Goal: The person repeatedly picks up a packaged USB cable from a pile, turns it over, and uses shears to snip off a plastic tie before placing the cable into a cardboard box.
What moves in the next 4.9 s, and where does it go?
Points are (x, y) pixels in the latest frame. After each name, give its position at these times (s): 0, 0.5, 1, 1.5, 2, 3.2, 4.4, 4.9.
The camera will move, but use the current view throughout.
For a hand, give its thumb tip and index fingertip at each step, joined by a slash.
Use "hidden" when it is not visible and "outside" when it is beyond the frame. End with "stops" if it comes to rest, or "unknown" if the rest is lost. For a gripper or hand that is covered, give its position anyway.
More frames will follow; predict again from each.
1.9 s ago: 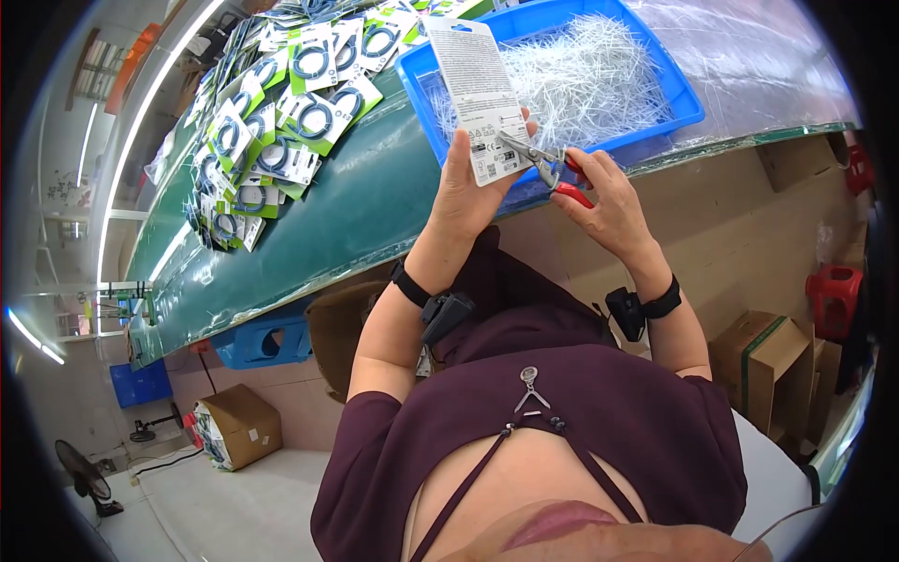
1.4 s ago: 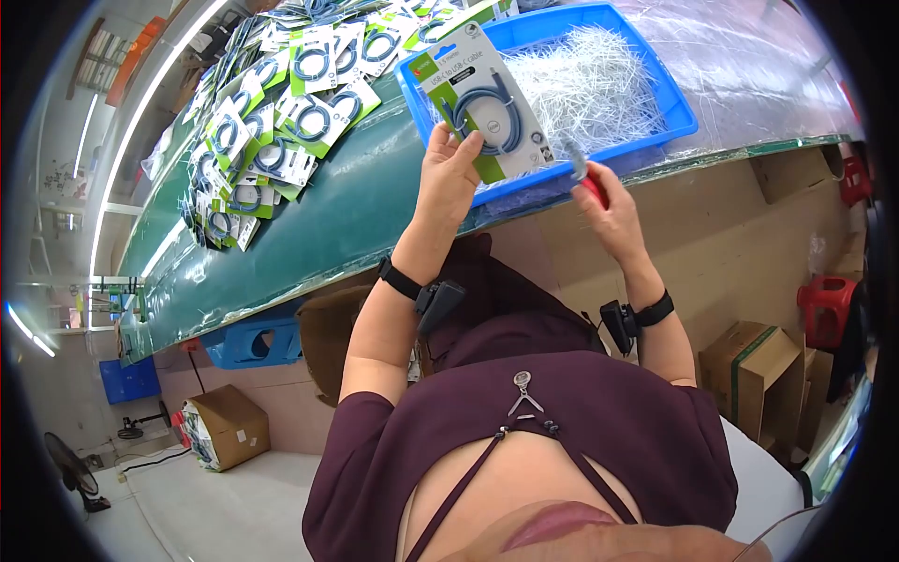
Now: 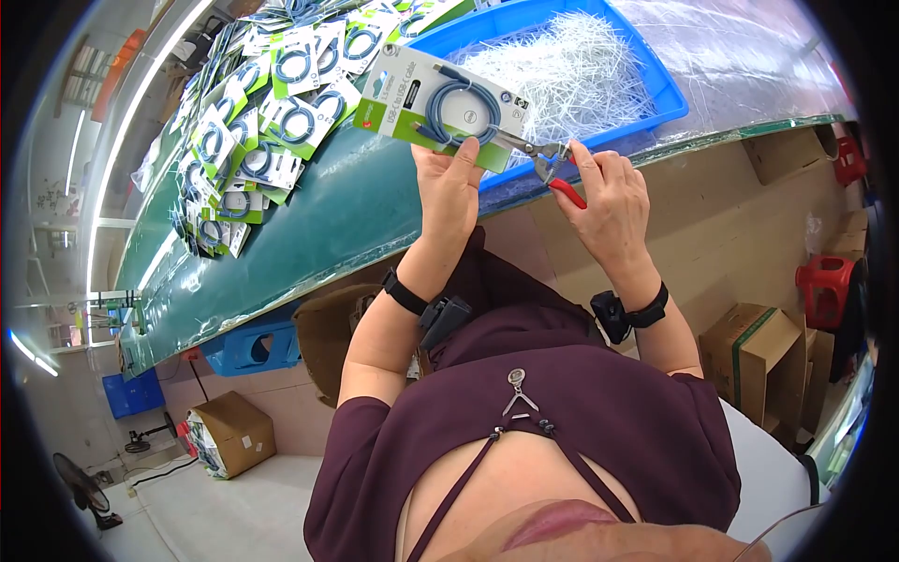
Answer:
red-handled shears: (549, 162) (545, 114) (491, 126) (585, 91) (552, 97) (512, 139) (531, 140) (519, 122)
blue USB cable on green-white card: (444, 108) (457, 121) (438, 115) (275, 341) hidden hidden hidden hidden
blue USB cable on green-white card: (296, 125) (296, 125) (296, 125) (296, 125) (293, 126) (417, 98) (465, 101) (479, 105)
left hand: (472, 139)/(447, 115) (482, 147)/(462, 122) (460, 137)/(438, 115) (282, 355)/(262, 343) (307, 165)/(282, 145) (387, 157)/(376, 130) (444, 141)/(436, 114) (457, 149)/(448, 120)
right hand: (565, 188)/(577, 143) (542, 151)/(556, 99) (516, 148)/(513, 107) (570, 93)/(567, 67) (545, 115)/(534, 89) (520, 174)/(533, 118) (532, 163)/(550, 125) (519, 150)/(538, 110)

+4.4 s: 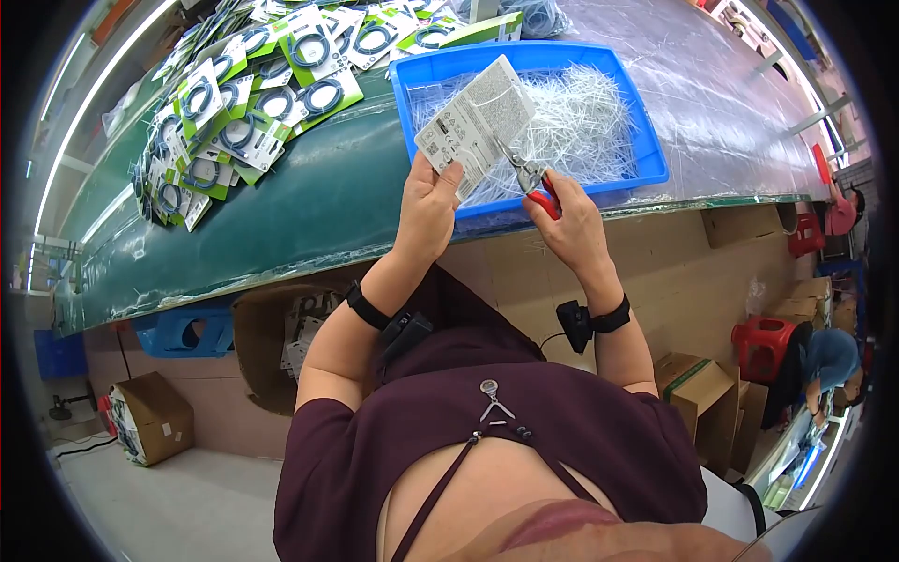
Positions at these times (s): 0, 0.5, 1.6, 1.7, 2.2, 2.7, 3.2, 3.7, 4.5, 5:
red-handled shears: (531, 178) (527, 160) (527, 193) (553, 174) (554, 157) (524, 198) (522, 192) (527, 191) (512, 174) (485, 155)
blue USB cable on green-white card: (475, 126) (488, 134) (479, 114) (501, 117) (483, 163) (422, 126) (414, 122) (412, 120) (441, 128) (436, 146)
left hand: (456, 162)/(452, 133) (468, 172)/(464, 142) (467, 175)/(461, 134) (475, 186)/(483, 140) (461, 202)/(476, 181) (424, 172)/(433, 147) (440, 178)/(438, 151) (440, 181)/(438, 152) (447, 188)/(451, 176) (439, 202)/(439, 171)
right hand: (528, 201)/(551, 169) (522, 187)/(547, 153) (515, 218)/(531, 182) (542, 197)/(532, 176) (533, 186)/(526, 157) (526, 227)/(552, 179) (531, 221)/(547, 171) (542, 219)/(555, 171) (500, 176)/(511, 148) (478, 182)/(488, 150)

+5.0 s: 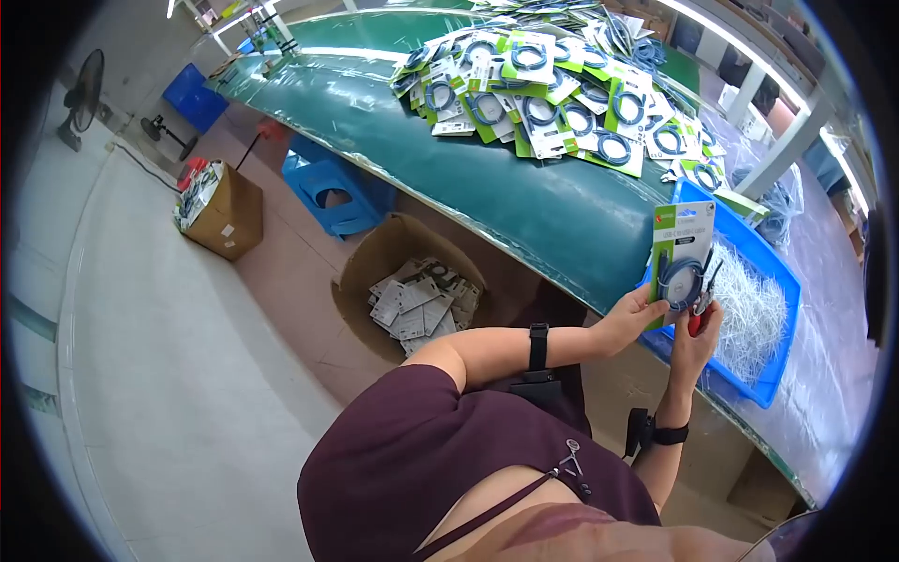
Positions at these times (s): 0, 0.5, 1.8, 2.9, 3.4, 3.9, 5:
red-handled shears: (704, 298) (739, 290) (742, 319) (714, 300) (701, 305) (723, 320) (741, 350)
blue USB cable on green-white card: (681, 264) (514, 167) hidden hidden hidden hidden hidden
blue USB cable on green-white card: (528, 58) hidden (535, 60) (670, 175) (704, 170) (748, 240) (767, 302)
blue USB cable on green-white card: hidden hidden hidden (691, 246) (730, 253) (754, 303) (754, 303)
left hand: (667, 303)/(678, 283) (507, 217)/(507, 209) (551, 91)/(522, 51) (654, 167)/(674, 171) (690, 185)/(699, 177) (734, 253)/(745, 242) (752, 327)/(759, 298)
right hand: (686, 310)/(707, 296) (727, 304)/(742, 293) (752, 326)/(735, 294) (698, 309)/(715, 297) (692, 319)/(716, 305) (709, 333)/(734, 325) (734, 355)/(733, 349)

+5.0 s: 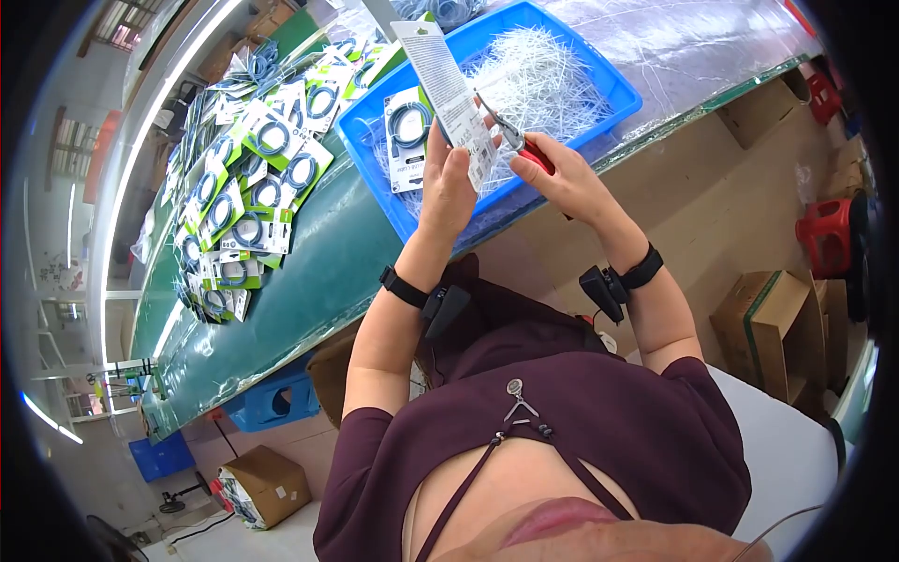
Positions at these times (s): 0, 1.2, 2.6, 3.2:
red-handled shears: (517, 142) (523, 154) (536, 169) (534, 167)
blue USB cable on green-white card: (447, 101) (454, 105) (429, 101) (421, 104)
left hand: (457, 146)/(457, 98) (460, 139)/(469, 106) (442, 135)/(429, 119) (457, 149)/(429, 126)
right hand: (510, 161)/(517, 147) (519, 175)/(523, 155) (537, 198)/(555, 153) (540, 194)/(555, 149)

